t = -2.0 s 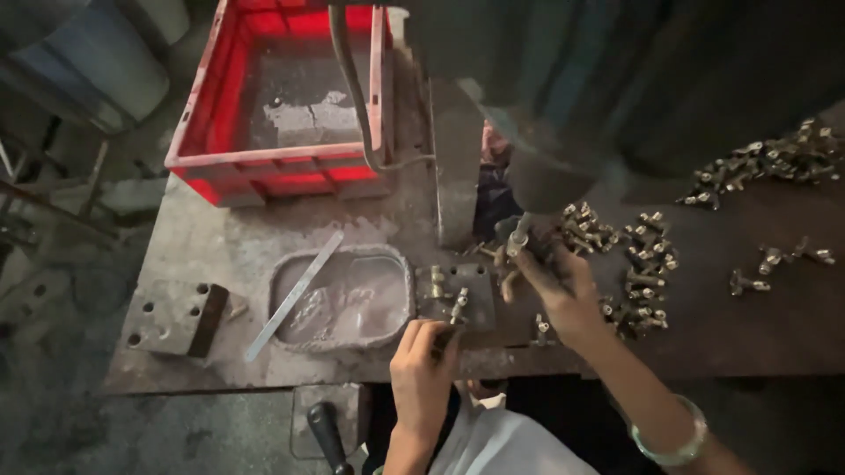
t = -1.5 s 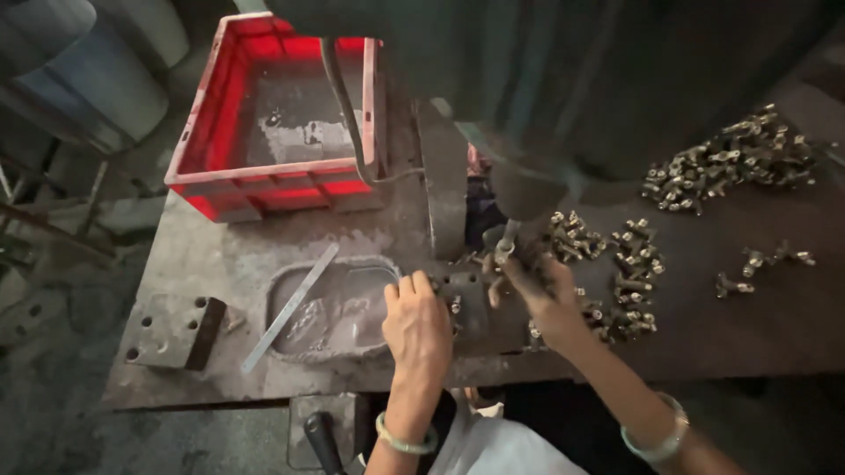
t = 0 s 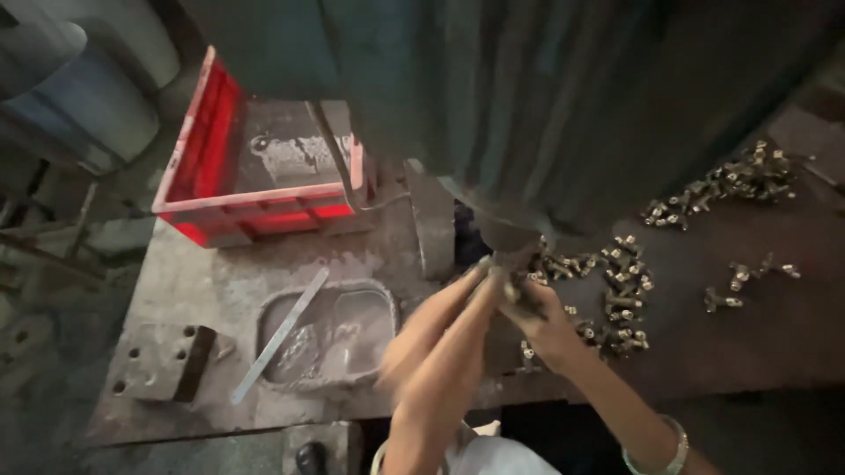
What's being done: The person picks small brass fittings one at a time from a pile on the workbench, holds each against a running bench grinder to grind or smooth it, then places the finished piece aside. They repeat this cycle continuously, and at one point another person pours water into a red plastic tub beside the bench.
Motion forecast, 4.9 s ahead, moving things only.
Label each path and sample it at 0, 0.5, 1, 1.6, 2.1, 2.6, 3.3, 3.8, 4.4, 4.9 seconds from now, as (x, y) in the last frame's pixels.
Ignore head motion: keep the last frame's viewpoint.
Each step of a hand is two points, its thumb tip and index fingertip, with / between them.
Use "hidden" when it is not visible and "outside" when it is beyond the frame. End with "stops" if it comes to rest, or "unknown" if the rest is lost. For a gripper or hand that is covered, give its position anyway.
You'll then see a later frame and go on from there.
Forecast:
small brass fitting: (499, 272) (472, 388) (256, 153) hidden hidden hidden hidden hidden hidden hidden
small brass fitting: (444, 339) (444, 339) (454, 325) (495, 267) (489, 282) (505, 269) (498, 270) (503, 267) (491, 276) (492, 273)
left hand: (481, 306)/(484, 275) (461, 379)/(460, 363) (461, 340)/(453, 311) (527, 357)/(538, 328) (535, 346)/(538, 322) (494, 363)/(487, 342) (528, 332)/(533, 327) (519, 374)/(515, 347) (374, 356)/(375, 342) (439, 372)/(431, 363)
right hand: (503, 303)/(495, 292) (500, 401)/(495, 383) (490, 347)/(471, 326) (481, 293)/(473, 296) (502, 293)/(499, 278) (507, 287)/(491, 284) (503, 284)/(488, 274) (505, 287)/(495, 280) (498, 292)/(485, 282) (499, 289)/(487, 284)

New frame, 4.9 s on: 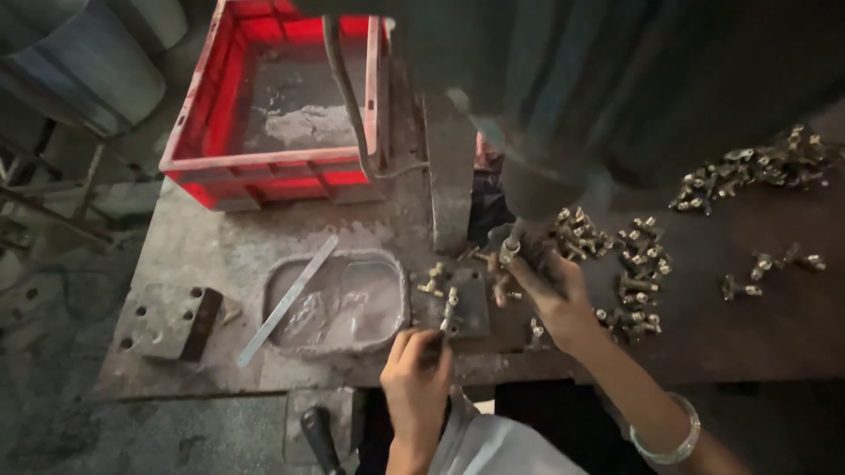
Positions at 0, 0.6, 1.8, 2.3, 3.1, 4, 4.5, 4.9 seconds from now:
small brass fitting: (510, 245) (514, 237) (502, 261) hidden hidden hidden hidden hidden
small brass fitting: (452, 303) (452, 303) (452, 303) (452, 303) (536, 243) (532, 250) (529, 255) (534, 248)
small brass fitting: hidden hidden hidden hidden hidden hidden (487, 318) (458, 304)
left hand: (448, 345)/(439, 336) (450, 285)/(436, 265) (490, 292)/(507, 259) (466, 398)/(465, 387) (509, 261)/(499, 233) (566, 346)/(568, 327) (472, 358)/(496, 319) (522, 333)/(527, 314)
right hand: (514, 264)/(501, 259) (518, 257)/(507, 250) (513, 285)/(505, 266) (523, 420)/(525, 398) (530, 292)/(532, 270) (512, 266)/(505, 268) (526, 277)/(511, 259) (526, 265)/(506, 256)

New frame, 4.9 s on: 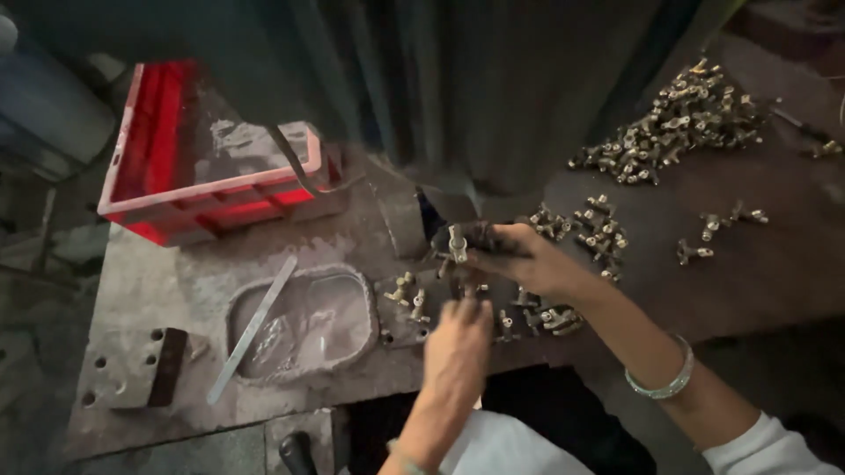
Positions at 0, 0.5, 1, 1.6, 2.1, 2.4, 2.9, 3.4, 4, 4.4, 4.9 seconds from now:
small brass fitting: (457, 244) (454, 240) (448, 241) (444, 246) (447, 245) (450, 240) (446, 248) (451, 278) (216, 146) hidden hidden
small brass fitting: (419, 306) (419, 306) (419, 306) (419, 306) (419, 306) (419, 306) (419, 306) (419, 306) (442, 274) (459, 250) (452, 249)
yellowish brass T-fitting: (399, 289) (399, 289) (399, 289) (399, 289) (399, 289) (406, 278) (406, 317) (397, 307) (388, 295) stops
left hand: (483, 324)/(485, 305) (489, 326)/(487, 319) (343, 349)/(346, 334) (403, 356)/(396, 347) (388, 315)/(379, 298) (404, 299)/(397, 276) (401, 328)/(382, 301) (384, 308)/(386, 275) (341, 306)/(339, 284) (451, 263)/(428, 239) (515, 309)/(510, 281)
right hand: (469, 259)/(451, 253) (461, 265)/(453, 260) (459, 259)/(446, 250) (453, 264)/(441, 255) (456, 263)/(445, 256) (459, 258)/(448, 251) (456, 266)/(442, 258) (497, 305)/(497, 279) (469, 327)/(457, 321) (466, 283)/(455, 270) (457, 262)/(456, 259)

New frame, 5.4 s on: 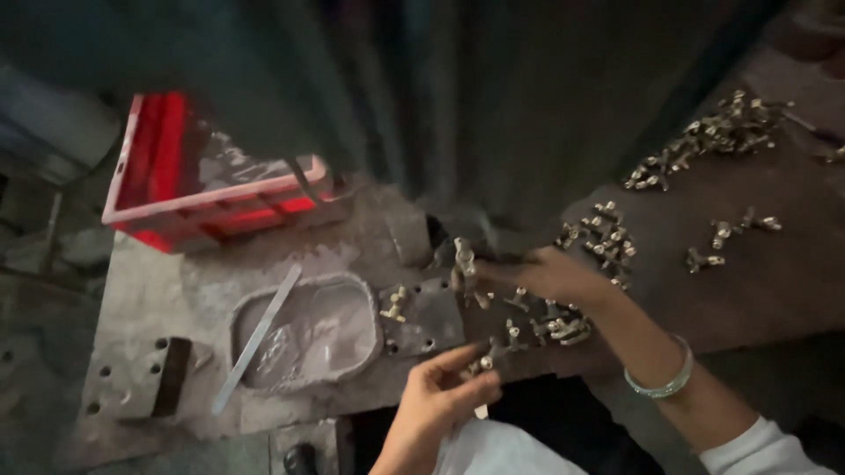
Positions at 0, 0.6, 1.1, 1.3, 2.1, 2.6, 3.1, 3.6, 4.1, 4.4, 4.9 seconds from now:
small brass fitting: (463, 257) (459, 263) (455, 262) (460, 257) (451, 263) (451, 266) (454, 272) (450, 266) (455, 316) (441, 329) (191, 150)
small brass fitting: (483, 362) (421, 324) (420, 322) (420, 322) (420, 322) (420, 322) (420, 322) (420, 322) hidden hidden hidden
yellowish brass T-fitting: (395, 305) (395, 305) (395, 305) (395, 305) (395, 305) (395, 305) (403, 311) (409, 343) (401, 319) (396, 306) (396, 306)
left hand: (489, 381)/(484, 353) (426, 355)/(410, 313) (503, 343)/(505, 337) (425, 373)/(433, 348) (392, 373)/(391, 362) (409, 352)/(391, 348) (403, 323)/(390, 307) (406, 359)/(388, 332) (414, 344)/(423, 310) (429, 333)/(423, 316) (373, 329)/(369, 315)
right hand: (476, 269)/(461, 268) (471, 271)/(453, 274) (465, 288)/(452, 275) (469, 279)/(461, 275) (464, 279)/(450, 269) (463, 279)/(450, 273) (466, 284)/(454, 277) (462, 285)/(450, 283) (481, 320)/(466, 302) (475, 342)/(473, 335) (465, 330)/(448, 313)

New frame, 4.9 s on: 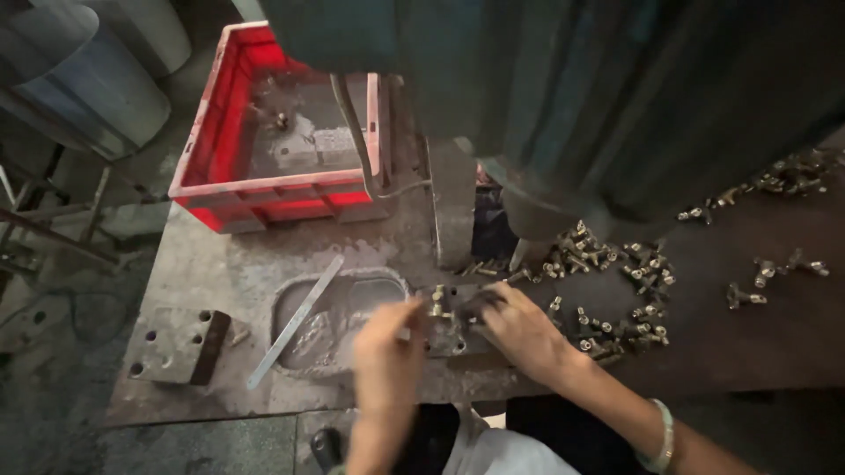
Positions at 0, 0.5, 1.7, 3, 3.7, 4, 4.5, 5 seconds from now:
yellowish brass T-fitting: (438, 303) (438, 303) (438, 303) (438, 303) (438, 303) (439, 286) (438, 326) (460, 320)
left hand: (421, 316)/(418, 301) (482, 284)/(472, 256) (461, 339)/(470, 309) (385, 348)/(386, 335) (434, 349)/(422, 340) (452, 289)/(429, 290) (433, 332)/(424, 308) (458, 334)/(438, 305)
right hand: (502, 332)/(487, 313) (524, 272)/(518, 266) (524, 276)/(504, 271) (518, 284)/(504, 278) stops

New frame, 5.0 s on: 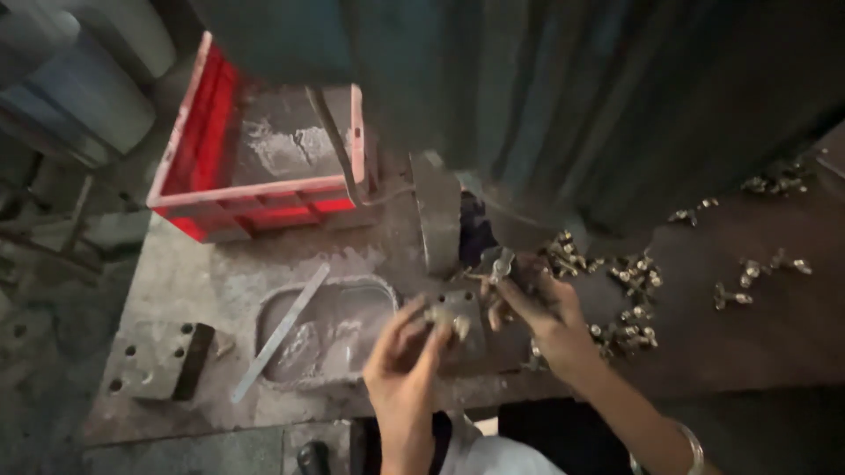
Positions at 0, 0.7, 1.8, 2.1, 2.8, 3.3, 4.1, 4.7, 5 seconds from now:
small brass fitting: (448, 327) (448, 327) (505, 260) (507, 268) (504, 258) (504, 258) (508, 256) (507, 265) (498, 265)
small brass fitting: hidden hidden hidden (517, 348) (534, 338) (544, 332) (492, 330) (452, 328) (452, 328)
yellowish brass T-fitting: (449, 321) (428, 306) stops
left hand: (446, 336)/(425, 307) (462, 357)/(455, 332) (511, 318)/(516, 304) (504, 333)/(508, 317) (506, 319)/(509, 282) (540, 335)/(541, 313) (464, 328)/(469, 309) (381, 349)/(389, 331) (380, 356)/(382, 341)
right hand: (504, 281)/(491, 274) (505, 382)/(484, 356) (515, 281)/(502, 274) (513, 278)/(500, 264) (513, 277)/(498, 269) (510, 278)/(496, 268) (517, 269)/(498, 253) (505, 296)/(494, 274) (508, 282)/(494, 268)

